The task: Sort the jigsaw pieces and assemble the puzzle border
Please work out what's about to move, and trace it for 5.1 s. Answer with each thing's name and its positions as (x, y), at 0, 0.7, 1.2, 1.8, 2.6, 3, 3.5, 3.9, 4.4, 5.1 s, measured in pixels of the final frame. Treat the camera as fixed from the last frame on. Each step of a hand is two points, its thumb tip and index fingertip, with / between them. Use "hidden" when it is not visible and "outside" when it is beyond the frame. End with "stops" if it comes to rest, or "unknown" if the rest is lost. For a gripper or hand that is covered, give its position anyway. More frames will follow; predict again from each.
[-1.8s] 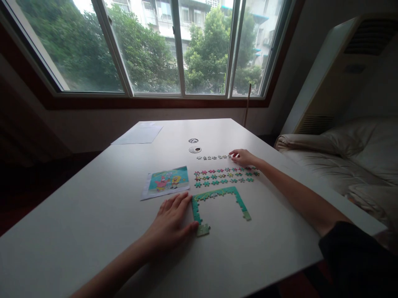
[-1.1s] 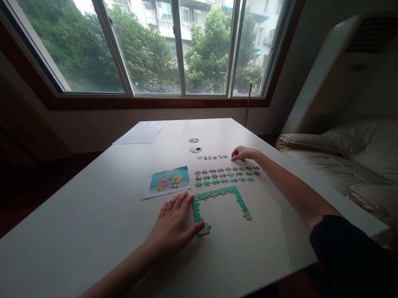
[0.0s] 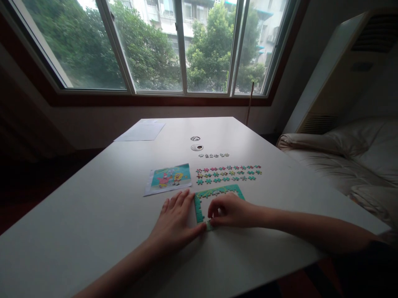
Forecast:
green and yellow jigsaw edge piece: (227, 155) (227, 155) (229, 158) (221, 217) (218, 221) stops
light green jigsaw corner piece: (222, 155) (222, 155) (222, 155) (222, 155) (222, 155) (222, 155) (222, 154) (223, 155) (224, 156) (232, 172)
left hand: (203, 223)/(195, 194) (205, 222)/(194, 193) (205, 223)/(195, 193) (202, 231)/(212, 223) (202, 238)/(214, 230) stops
right hand: (213, 224)/(210, 220) (232, 158)/(230, 156) (229, 159)/(229, 158) (220, 213)/(219, 209) (218, 221)/(217, 221) (221, 173)/(220, 173) (224, 156)/(221, 153) (224, 157)/(222, 155) (226, 159)/(222, 156) (233, 173)/(233, 172)

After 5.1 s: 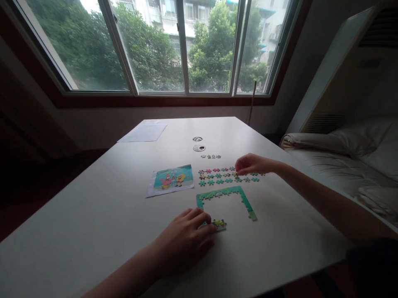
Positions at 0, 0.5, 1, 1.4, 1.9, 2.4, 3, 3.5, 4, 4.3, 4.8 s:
light green jigsaw corner piece: (237, 175) (251, 217) (254, 218) (254, 218) (254, 220) stops
green jigsaw edge piece with dark spot: (218, 156) (218, 156) (218, 156) (218, 156) (218, 156) (218, 156) (220, 156) (221, 160) (243, 223) (244, 226) (240, 224)
left hand: (210, 242)/(219, 234) (227, 249)/(234, 241) (250, 250)/(256, 226) (253, 247)/(257, 223) (246, 247)/(251, 222) (209, 241)/(221, 233) (206, 245)/(216, 236) stops
right hand: (238, 176)/(237, 175) (253, 218)/(251, 214) (258, 218)/(255, 212) (258, 219)/(255, 213) (258, 220)/(254, 214) (250, 194)/(249, 193) (220, 160)/(219, 156) (222, 163)/(224, 161) (247, 225)/(242, 220) (253, 213)/(251, 211) (243, 227)/(242, 222)

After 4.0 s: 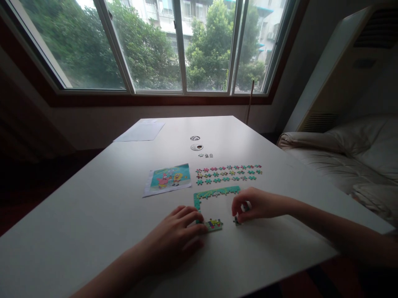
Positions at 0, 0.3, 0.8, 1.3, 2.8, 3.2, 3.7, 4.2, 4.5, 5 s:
green and blue jigsaw edge piece: (211, 156) (211, 156) (211, 156) (211, 156) (211, 156) (211, 156) (211, 156) (212, 155) (214, 164) (224, 225)
left hand: (201, 241)/(210, 233) (201, 241)/(211, 233) (202, 242)/(210, 234) (202, 243)/(210, 235) (202, 243)/(211, 235) (202, 244)/(210, 236) (202, 245)/(211, 236) (202, 245)/(211, 234) (204, 246)/(216, 233) (205, 247)/(220, 231)
right hand: (240, 221)/(236, 217) (246, 210)/(244, 208) (237, 223)/(236, 219) (235, 222)/(234, 220) (233, 224)/(233, 221) (234, 217)/(234, 215) (219, 158)/(218, 157) (210, 158)/(212, 154) (213, 165)/(215, 165) (226, 226)/(227, 221)

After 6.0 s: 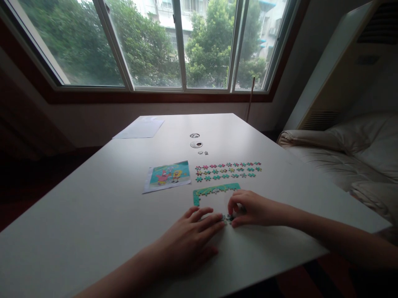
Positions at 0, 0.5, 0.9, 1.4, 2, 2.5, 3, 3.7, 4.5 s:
green and black jigsaw edge piece: (206, 153) (206, 153) (206, 153) (206, 153) (208, 155) (209, 154) (231, 206) (236, 217) (237, 217)
left hand: (214, 251)/(229, 227) (214, 249)/(228, 225) (216, 250)/(229, 225) (208, 242)/(220, 222) (206, 239)/(219, 223) unknown
right hand: (234, 229)/(232, 216) (231, 227)/(230, 216) (230, 218)/(229, 216) (219, 161)/(216, 158) (208, 158)/(208, 154) (209, 157)/(208, 154) (232, 206)/(231, 201) (237, 218)/(235, 215) (206, 158)/(202, 153)

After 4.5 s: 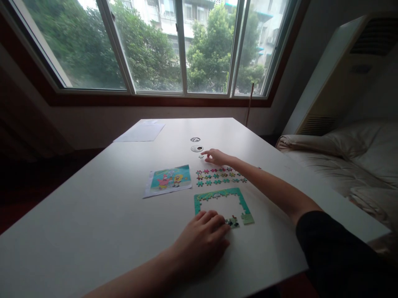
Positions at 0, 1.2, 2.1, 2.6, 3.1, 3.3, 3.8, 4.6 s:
light green jigsaw edge piece: (201, 157) (245, 220) (242, 219) (245, 220) stops
left hand: (226, 242)/(232, 233) (231, 243)/(240, 230) (232, 243)/(241, 230) (242, 252)/(248, 229) (244, 259)/(248, 232) (243, 261)/(249, 231) (202, 227)/(203, 195) (183, 208)/(177, 190)
right hand: (206, 161)/(202, 156) (246, 220)/(245, 218) (244, 218)/(242, 216) (252, 221)/(248, 215) (249, 220)/(248, 216) (249, 218)/(247, 212) (259, 223)/(241, 190) unknown

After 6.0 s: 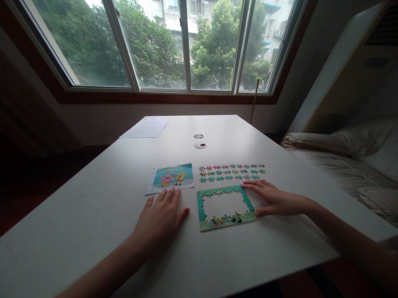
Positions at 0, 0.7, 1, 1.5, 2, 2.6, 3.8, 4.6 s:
left hand: (186, 208)/(179, 191) (196, 216)/(202, 205) (196, 217)/(202, 209) (198, 223)/(204, 222) (200, 231)/(207, 228) (201, 232)/(206, 228) (200, 228)/(205, 224) (198, 221)/(203, 216)

